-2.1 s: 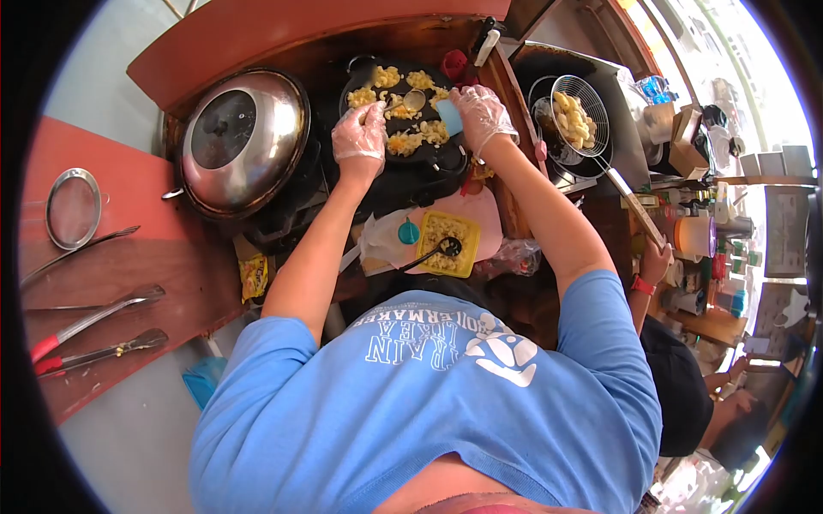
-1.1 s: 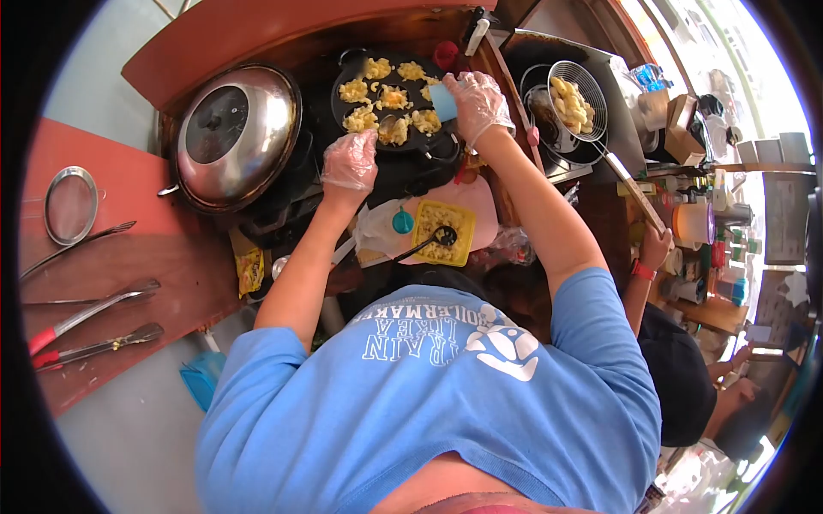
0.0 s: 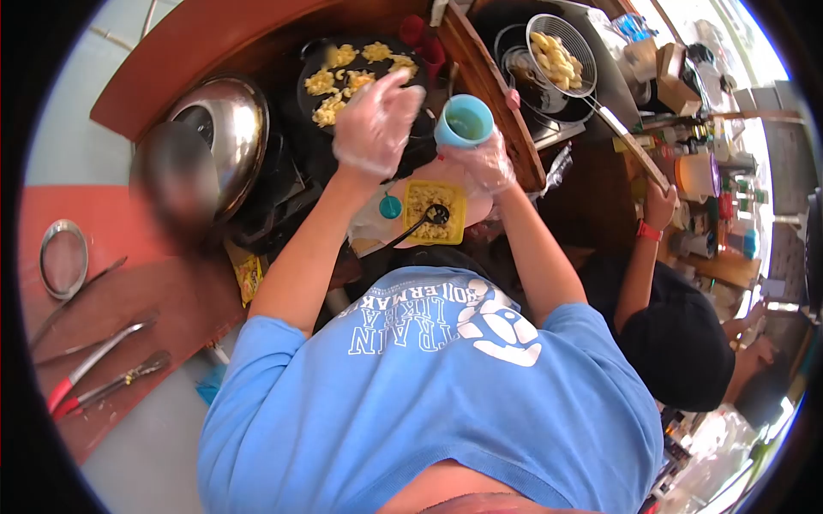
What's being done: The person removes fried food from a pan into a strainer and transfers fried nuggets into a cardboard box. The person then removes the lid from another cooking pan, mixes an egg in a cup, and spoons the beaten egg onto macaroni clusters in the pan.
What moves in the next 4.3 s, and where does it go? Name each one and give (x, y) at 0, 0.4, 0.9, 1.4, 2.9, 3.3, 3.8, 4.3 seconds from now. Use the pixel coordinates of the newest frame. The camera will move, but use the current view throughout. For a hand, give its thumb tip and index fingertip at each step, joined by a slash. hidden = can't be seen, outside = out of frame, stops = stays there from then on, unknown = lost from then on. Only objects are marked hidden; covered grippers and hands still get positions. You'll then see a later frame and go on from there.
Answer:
light blue plastic cup: (464, 123) (525, 229) (503, 212) (491, 185) hidden hidden hidden hidden
small metal spoon: (465, 177) (528, 213) (508, 194) hidden hidden hidden hidden hidden
brown egg: (453, 149) (453, 149) (485, 145) (536, 142) (497, 175) (490, 167) stops
left hand: (412, 91)/(406, 75) (469, 182)/(468, 178) (461, 160)/(460, 159) (538, 154)/(540, 123) (506, 168)/(498, 171) (490, 175)/(492, 158) (482, 171)/(494, 156) (482, 169)/(495, 158)
right hand: (443, 149)/(451, 119) (496, 240)/(521, 211) (481, 219)/(509, 199) (472, 193)/(493, 174) (493, 181)/(494, 163) (485, 177)/(495, 161) stops

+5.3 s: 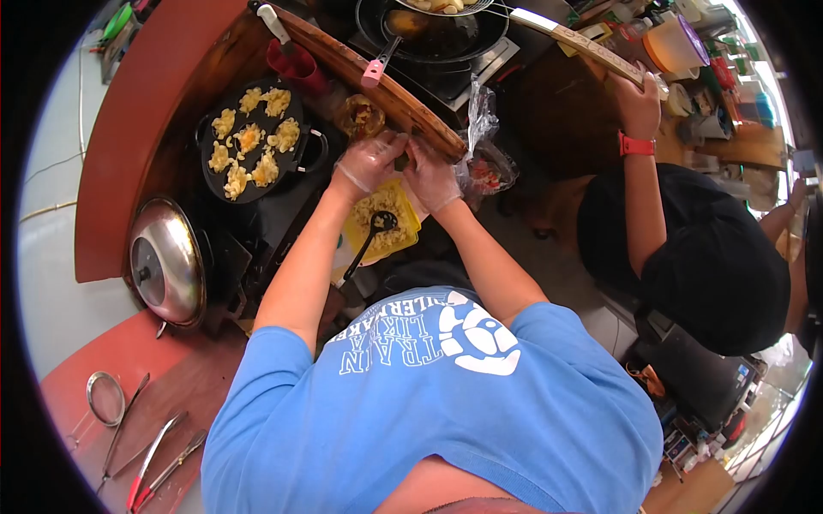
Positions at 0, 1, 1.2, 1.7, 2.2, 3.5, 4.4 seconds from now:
light blue plastic cup: hidden (408, 152) (408, 152) (390, 166) (336, 213) (299, 150) (302, 131)
small metal spoon: hidden (417, 140) (417, 140) (388, 145) (310, 214) (273, 159) (287, 142)
brown egg: (401, 157) (487, 176) (474, 171) hidden hidden hidden hidden
left hand: (389, 161)/(408, 137) (423, 194)/(416, 169) (413, 167)/(398, 131) (403, 182)/(375, 143) (313, 180)/(294, 164) (264, 153)/(259, 146) (283, 139)/(286, 138)
right hand: (408, 166)/(408, 139) (498, 166)/(501, 161) (474, 170)/(481, 165) (471, 239)/(474, 220) (350, 232)/(330, 186) (302, 179)/(294, 127) (306, 154)/(295, 115)

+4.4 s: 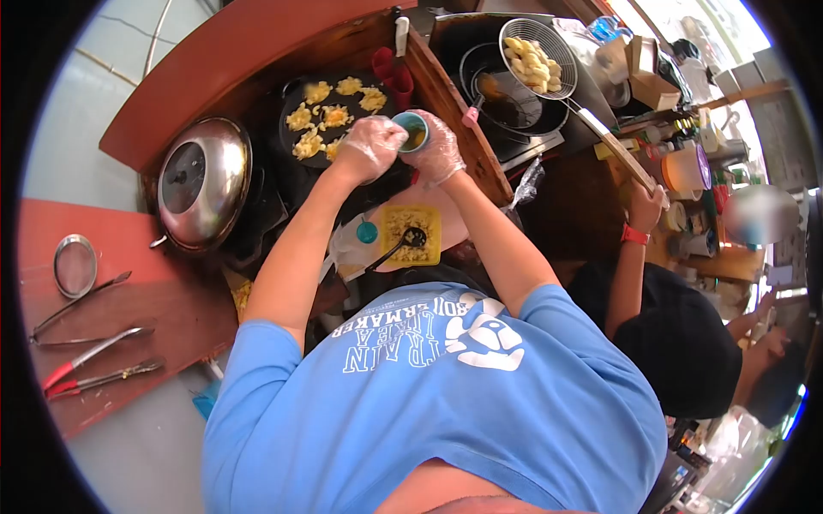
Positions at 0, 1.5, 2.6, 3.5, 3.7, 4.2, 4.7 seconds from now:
light blue plastic cup: (411, 131) (401, 116) stops
small metal spoon: (406, 132) (394, 120) hidden hidden hidden (383, 114) hidden
left hand: (401, 129)/(399, 130) (394, 119)/(394, 118) (388, 123)/(389, 123) (388, 119)/(389, 118) stops
right hand: (401, 151)/(408, 117) (392, 133)/(398, 105) (386, 134)/(389, 111) (385, 133)/(388, 112) (385, 131)/(389, 109) (389, 126)/(394, 99) (387, 132)/(392, 107)

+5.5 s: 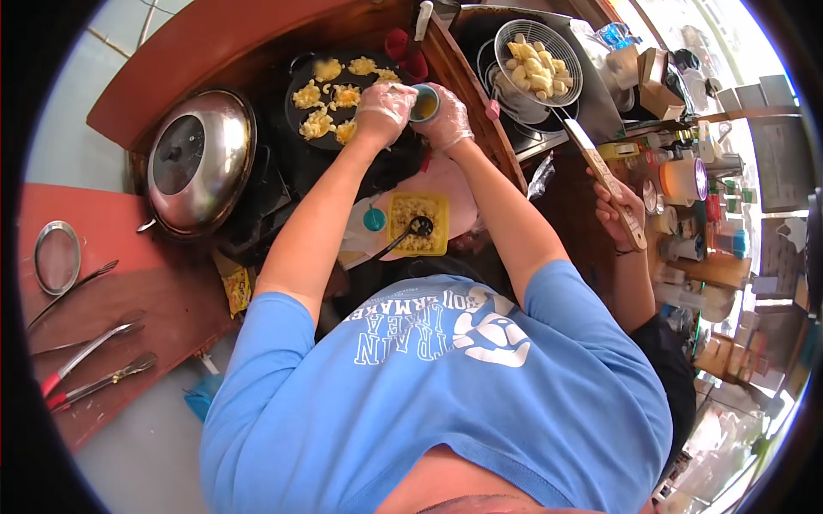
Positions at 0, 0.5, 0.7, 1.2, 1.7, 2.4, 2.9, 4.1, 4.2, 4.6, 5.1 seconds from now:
light blue plastic cup: (423, 104) (423, 103) (423, 100) (416, 95) (417, 92) (443, 113) (438, 126) (393, 114) (393, 109) (397, 92) (437, 127)
small metal spoon: hidden hidden (409, 105) (386, 96) (380, 88) (363, 99) (361, 104) (360, 126) (352, 120) (305, 93) (304, 117)
left hand: (416, 107)/(420, 106) (413, 102)/(417, 100) (410, 100)/(409, 96) (391, 94)/(394, 94) (370, 84)/(378, 82) (356, 98)/(360, 95) (355, 109)/(360, 103) (354, 121)/(358, 120) (347, 114)/(350, 113) (297, 88)/(295, 89) (295, 112)/(296, 112)
right hand: (413, 115)/(419, 93) (411, 115)/(419, 91) (414, 114)/(419, 89) (412, 109)/(417, 83) (408, 109)/(420, 82) (429, 131)/(449, 104) (428, 146)/(445, 113) (386, 133)/(396, 98) (382, 131)/(395, 97) (384, 116)/(400, 84) (419, 148)/(435, 118)

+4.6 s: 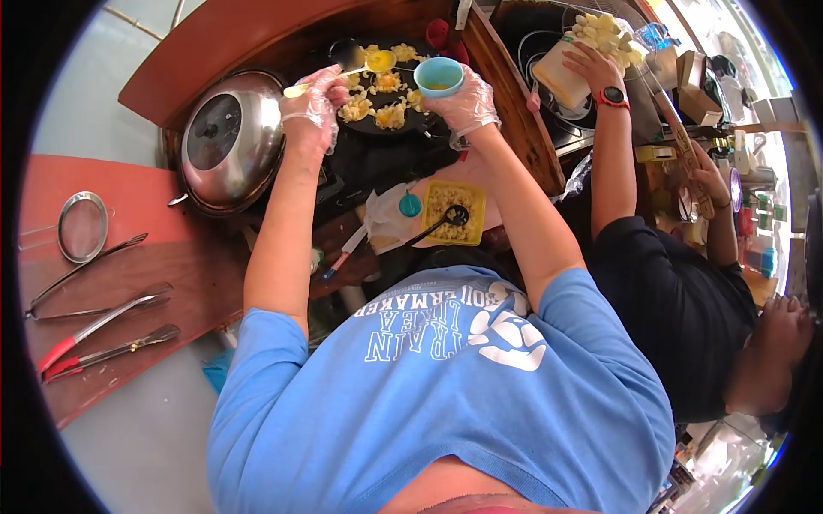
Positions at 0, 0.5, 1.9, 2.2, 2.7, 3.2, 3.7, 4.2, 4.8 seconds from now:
light blue plastic cup: (438, 78) (478, 115) (454, 122) (437, 119) (413, 112) (407, 90) (427, 85) (459, 101) (471, 114)
small metal spoon: (345, 75) (342, 99) (340, 86) (396, 123) (393, 126) (361, 100) (311, 104) (305, 109) (323, 112)
left hand: (337, 70)/(335, 70) (334, 94)/(335, 94) (317, 85)/(331, 86) (375, 126)/(385, 122) (383, 120)/(391, 121) (336, 95)/(346, 97) (296, 101)/(302, 102) (292, 109)/(296, 109) (310, 109)/(314, 111)
right hand: (424, 102)/(441, 70) (459, 136)/(476, 106) (440, 147)/(458, 108) (428, 140)/(441, 99) (412, 127)/(415, 88) (399, 112)/(411, 81) (411, 109)/(429, 77) (439, 122)/(462, 92) (451, 132)/(474, 104)

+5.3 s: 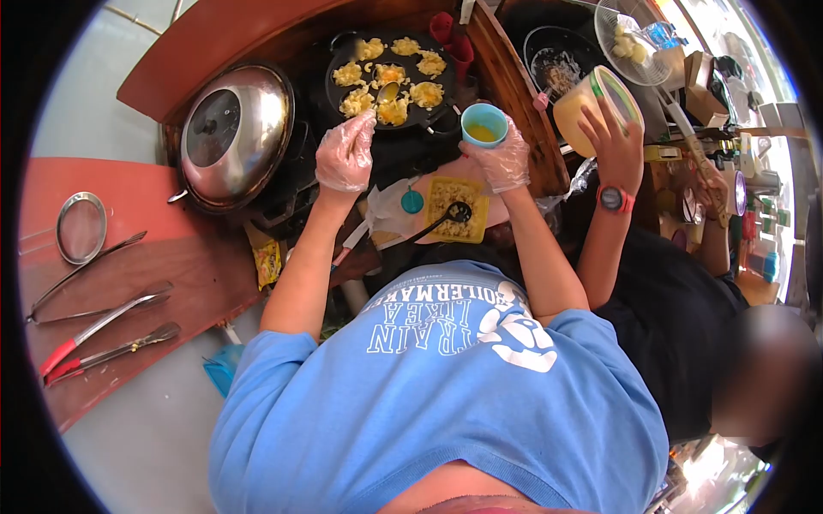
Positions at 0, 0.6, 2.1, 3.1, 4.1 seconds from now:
light blue plastic cup: (484, 126) (474, 146) (502, 162) (502, 162) hidden
small metal spoon: (374, 108) (423, 135) (492, 154) (492, 154) hidden
yellow square container of macaroni: (457, 209) (457, 209) (457, 209) (486, 212) (559, 166)
black slotted serving spoon: (438, 222) (438, 222) (465, 228) (491, 233) (565, 228)
left hand: (366, 126)/(368, 115) (409, 132)/(415, 131) (456, 247)/(469, 235) (477, 262)/(498, 254) (557, 263)/(587, 258)
right hand: (464, 144)/(488, 113) (458, 162)/(475, 129) (487, 177)/(501, 159) (517, 228)/(511, 223) (600, 190)/(588, 182)

